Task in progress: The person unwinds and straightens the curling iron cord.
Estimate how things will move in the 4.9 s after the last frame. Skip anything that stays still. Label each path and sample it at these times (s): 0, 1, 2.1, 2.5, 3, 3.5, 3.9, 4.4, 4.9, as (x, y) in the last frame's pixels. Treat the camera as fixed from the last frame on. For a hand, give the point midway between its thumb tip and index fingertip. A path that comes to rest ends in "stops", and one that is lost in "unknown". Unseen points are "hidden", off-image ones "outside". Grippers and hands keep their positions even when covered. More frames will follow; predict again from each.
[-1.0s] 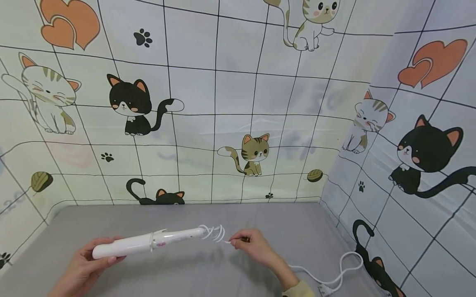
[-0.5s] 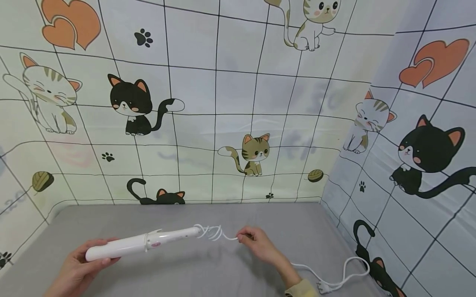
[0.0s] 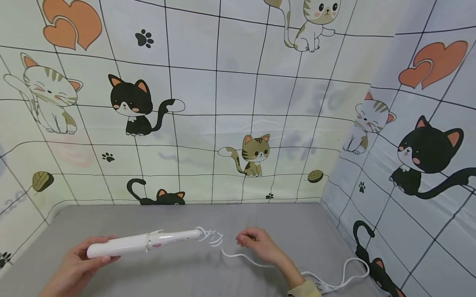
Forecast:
white curling iron: (144, 242) (146, 242) (137, 241) (135, 241) (136, 241) (131, 238) (118, 233) (121, 237) (122, 241)
white power cord with plug: (242, 256) (237, 261) (250, 251) (245, 253) (243, 257) (250, 250) (263, 238) (246, 244) (233, 243)
left hand: (112, 249) (113, 249) (102, 248) (100, 248) (102, 247) (96, 248) (83, 249) (85, 249) (84, 252)
right hand: (241, 239) (230, 242) (246, 236) (242, 239) (239, 241) (244, 236) (262, 223) (251, 229) (225, 227)

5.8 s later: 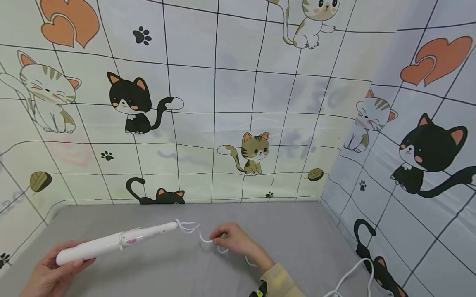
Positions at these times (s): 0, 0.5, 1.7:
white curling iron: (118, 241) (108, 247) (86, 242)
white power cord with plug: (223, 252) (228, 248) (245, 242)
left hand: (82, 252) (69, 257) (44, 239)
right hand: (215, 241) (221, 234) (238, 229)

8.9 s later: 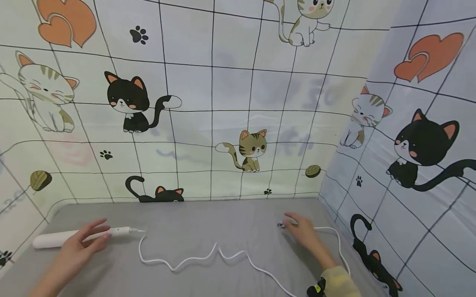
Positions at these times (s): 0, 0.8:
left hand: (113, 227) (169, 263)
right hand: (287, 219) (251, 256)

